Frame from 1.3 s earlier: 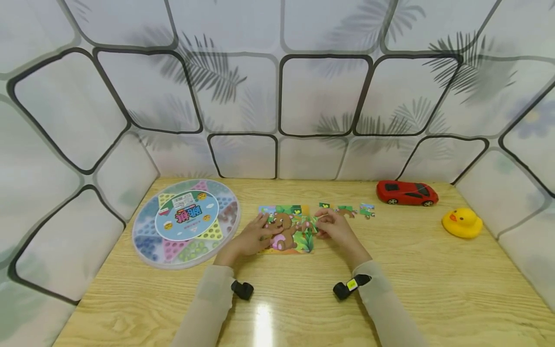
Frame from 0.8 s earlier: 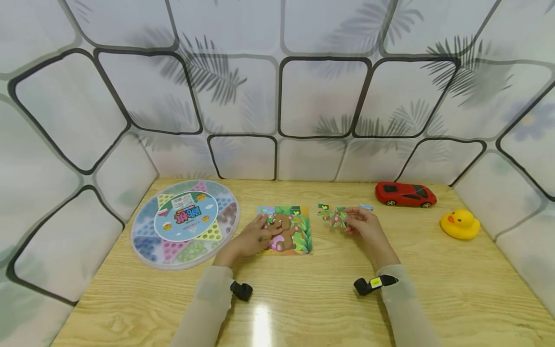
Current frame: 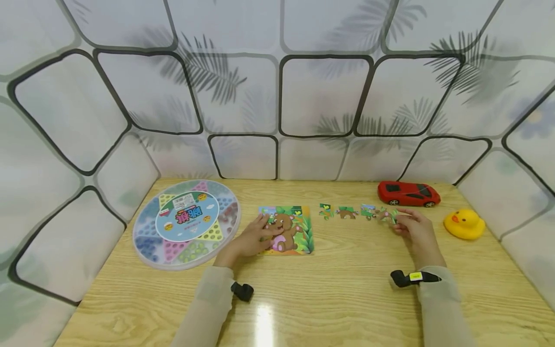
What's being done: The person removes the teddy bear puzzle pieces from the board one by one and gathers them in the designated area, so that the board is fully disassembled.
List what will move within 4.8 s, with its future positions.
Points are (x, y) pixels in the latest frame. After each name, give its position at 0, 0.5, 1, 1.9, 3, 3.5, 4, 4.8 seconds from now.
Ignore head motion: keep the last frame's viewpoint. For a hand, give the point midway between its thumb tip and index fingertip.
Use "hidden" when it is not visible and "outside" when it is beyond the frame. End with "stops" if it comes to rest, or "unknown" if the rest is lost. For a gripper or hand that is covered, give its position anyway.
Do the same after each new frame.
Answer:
right hand: (393, 210) (398, 211) (399, 213) (400, 212) (357, 207) (314, 214) (292, 222) (287, 227)

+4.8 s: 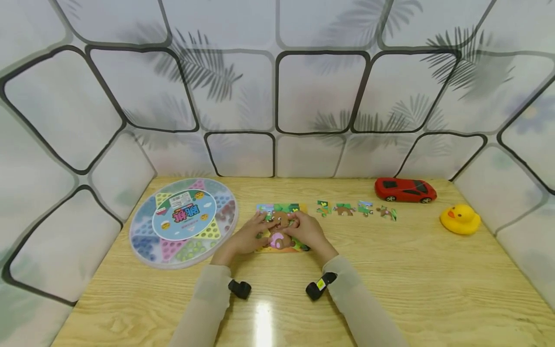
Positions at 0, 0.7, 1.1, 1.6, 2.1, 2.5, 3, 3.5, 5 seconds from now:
brown center puzzle piece: (282, 225) (282, 223) (282, 223) (283, 223) (284, 224) (296, 222) (322, 228) (325, 231) hidden
right hand: (285, 225) (286, 224) (286, 223) (288, 221) (290, 219) (303, 217) (326, 223) (331, 226) (309, 221)

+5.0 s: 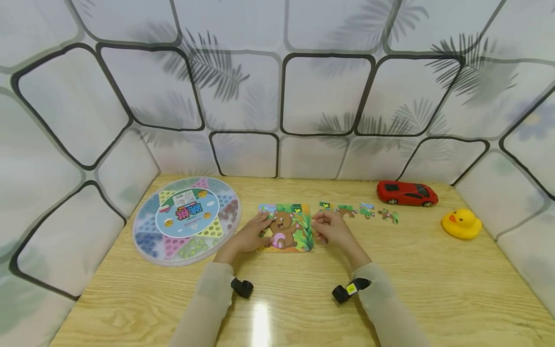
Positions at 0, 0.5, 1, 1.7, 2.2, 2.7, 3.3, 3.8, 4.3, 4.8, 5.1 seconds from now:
right hand: (311, 221) (286, 221) (277, 223) (273, 224) (273, 222) (274, 223) (275, 222) (276, 221) (275, 220) (276, 220) (280, 217)

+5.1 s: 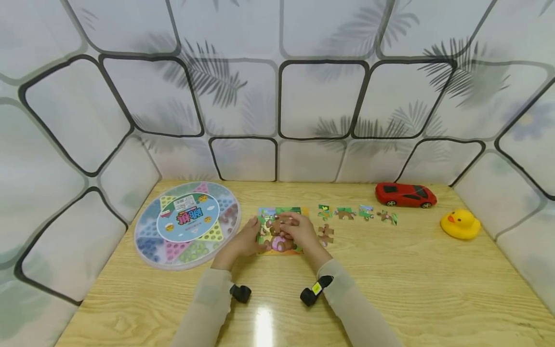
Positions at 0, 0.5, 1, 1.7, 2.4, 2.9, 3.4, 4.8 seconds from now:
brown, green and pale yellow puzzle piece: (271, 227) (300, 223) (336, 228) (347, 232) stops
right hand: (280, 220) (309, 218) (344, 224) (355, 227) (356, 226) (350, 227) (327, 229) (300, 239)

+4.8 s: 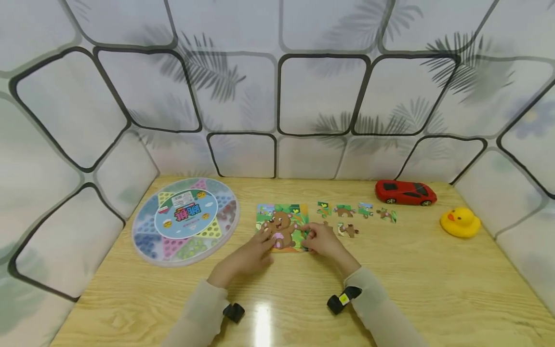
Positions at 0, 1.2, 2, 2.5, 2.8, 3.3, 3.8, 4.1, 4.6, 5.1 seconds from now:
green leafy corner puzzle piece: (299, 240) (299, 240) (300, 239) (300, 238) (300, 238) (309, 235) (337, 229) (352, 231) (369, 232) (371, 231)
right hand: (299, 236) (300, 238) (301, 235) (303, 233) (303, 233) (314, 230) (341, 223) (356, 224) (373, 225) (375, 226)

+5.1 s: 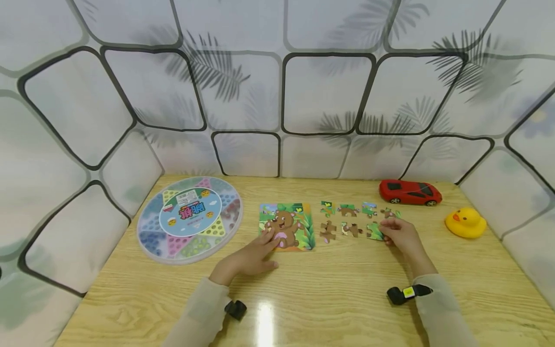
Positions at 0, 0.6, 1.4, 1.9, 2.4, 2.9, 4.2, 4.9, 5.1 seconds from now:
right hand: (379, 225) (382, 225) (382, 222) (366, 220) (338, 224) (302, 232) (291, 238) stops

